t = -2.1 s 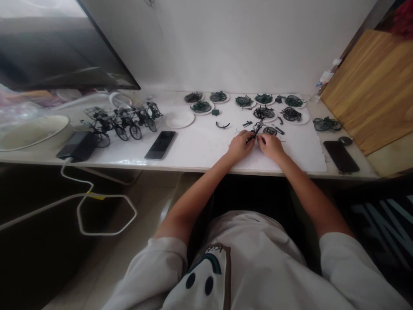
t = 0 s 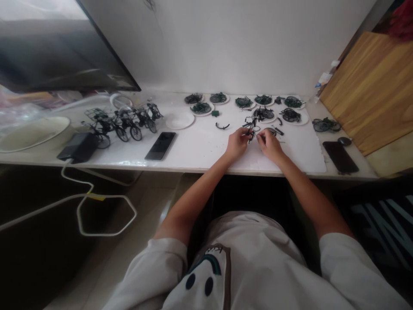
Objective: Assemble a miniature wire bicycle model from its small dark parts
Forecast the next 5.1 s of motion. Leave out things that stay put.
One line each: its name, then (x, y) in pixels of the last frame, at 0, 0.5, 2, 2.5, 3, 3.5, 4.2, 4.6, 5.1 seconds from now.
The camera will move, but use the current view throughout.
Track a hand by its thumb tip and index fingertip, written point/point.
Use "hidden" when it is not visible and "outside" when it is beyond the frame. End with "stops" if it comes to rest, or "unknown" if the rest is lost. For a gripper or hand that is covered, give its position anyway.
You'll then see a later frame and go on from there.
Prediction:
right hand: (258, 137)/(257, 136) (261, 132)/(260, 136) (259, 136)/(260, 136) (258, 134)/(259, 137) (259, 132)/(262, 140) (258, 135)/(259, 136) (259, 133)/(261, 139) stops

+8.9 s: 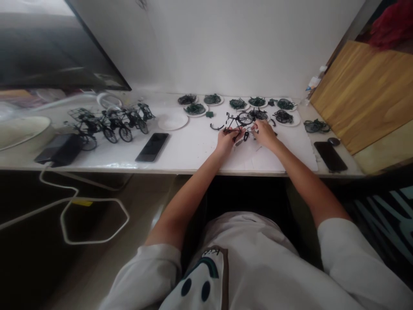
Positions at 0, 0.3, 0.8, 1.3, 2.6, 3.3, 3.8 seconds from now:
partly assembled miniature bicycle frame: (236, 122) (234, 122) (233, 121) (240, 122) (249, 124) (241, 123) (244, 122)
left hand: (241, 131)/(232, 132) (238, 130)/(229, 130) (237, 127)/(228, 130) (241, 129)/(233, 131) (250, 133)/(242, 132) (248, 130)/(237, 133) (248, 132)/(238, 134)
right hand: (253, 132)/(254, 131) (250, 131)/(251, 129) (256, 121)/(261, 121) (251, 130)/(264, 132) (254, 129)/(266, 134) (244, 138)/(258, 140) (244, 138)/(259, 139)

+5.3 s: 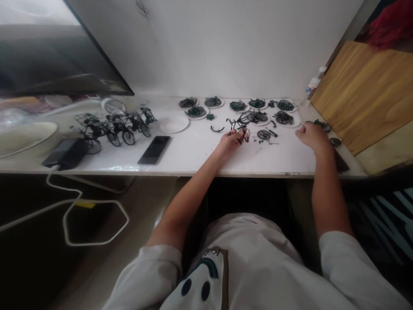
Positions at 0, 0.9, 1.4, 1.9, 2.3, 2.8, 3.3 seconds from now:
small dark screwdriver: hidden hidden hidden (271, 133) (259, 138) (257, 141) (256, 143)
right hand: (298, 134)/(301, 135) (313, 149)/(320, 148) (315, 134)/(314, 137) (262, 130)/(260, 131) (253, 136)/(250, 136) (252, 138)/(250, 139) (252, 141)/(251, 143)

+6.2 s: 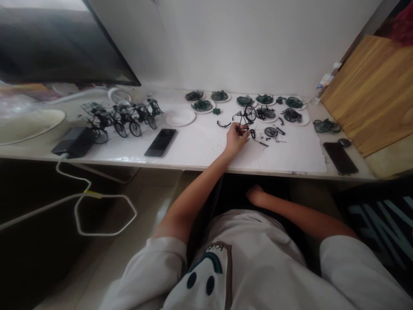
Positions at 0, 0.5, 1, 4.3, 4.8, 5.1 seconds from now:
right hand: (248, 204)/(247, 198) (253, 203)/(250, 204) (251, 197)/(249, 200) (241, 200)/(244, 196) (243, 195)/(244, 198) (239, 201)/(241, 196)

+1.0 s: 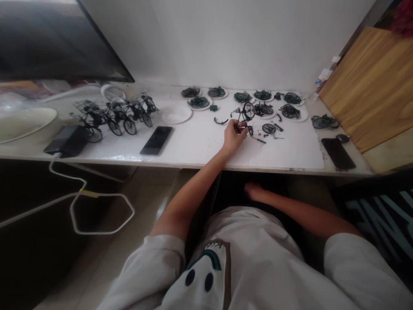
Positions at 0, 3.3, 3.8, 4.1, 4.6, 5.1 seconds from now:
right hand: (250, 194)/(247, 197) (240, 197)/(242, 193) (241, 192)/(242, 195) (237, 198)/(239, 193) (245, 198)/(243, 196) (249, 195)/(242, 187)

